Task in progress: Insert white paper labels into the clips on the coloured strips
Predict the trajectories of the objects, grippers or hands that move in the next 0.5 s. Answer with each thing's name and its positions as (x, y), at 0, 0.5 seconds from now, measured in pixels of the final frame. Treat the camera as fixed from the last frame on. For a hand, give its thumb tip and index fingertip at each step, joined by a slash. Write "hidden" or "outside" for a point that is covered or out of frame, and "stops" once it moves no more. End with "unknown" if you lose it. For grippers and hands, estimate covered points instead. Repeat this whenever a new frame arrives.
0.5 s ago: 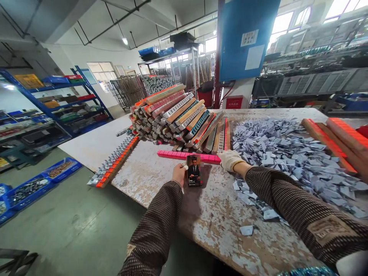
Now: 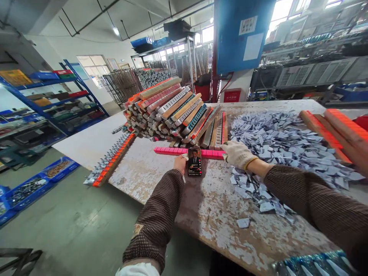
left hand: (187, 151)/(189, 154) (208, 172)/(206, 165)

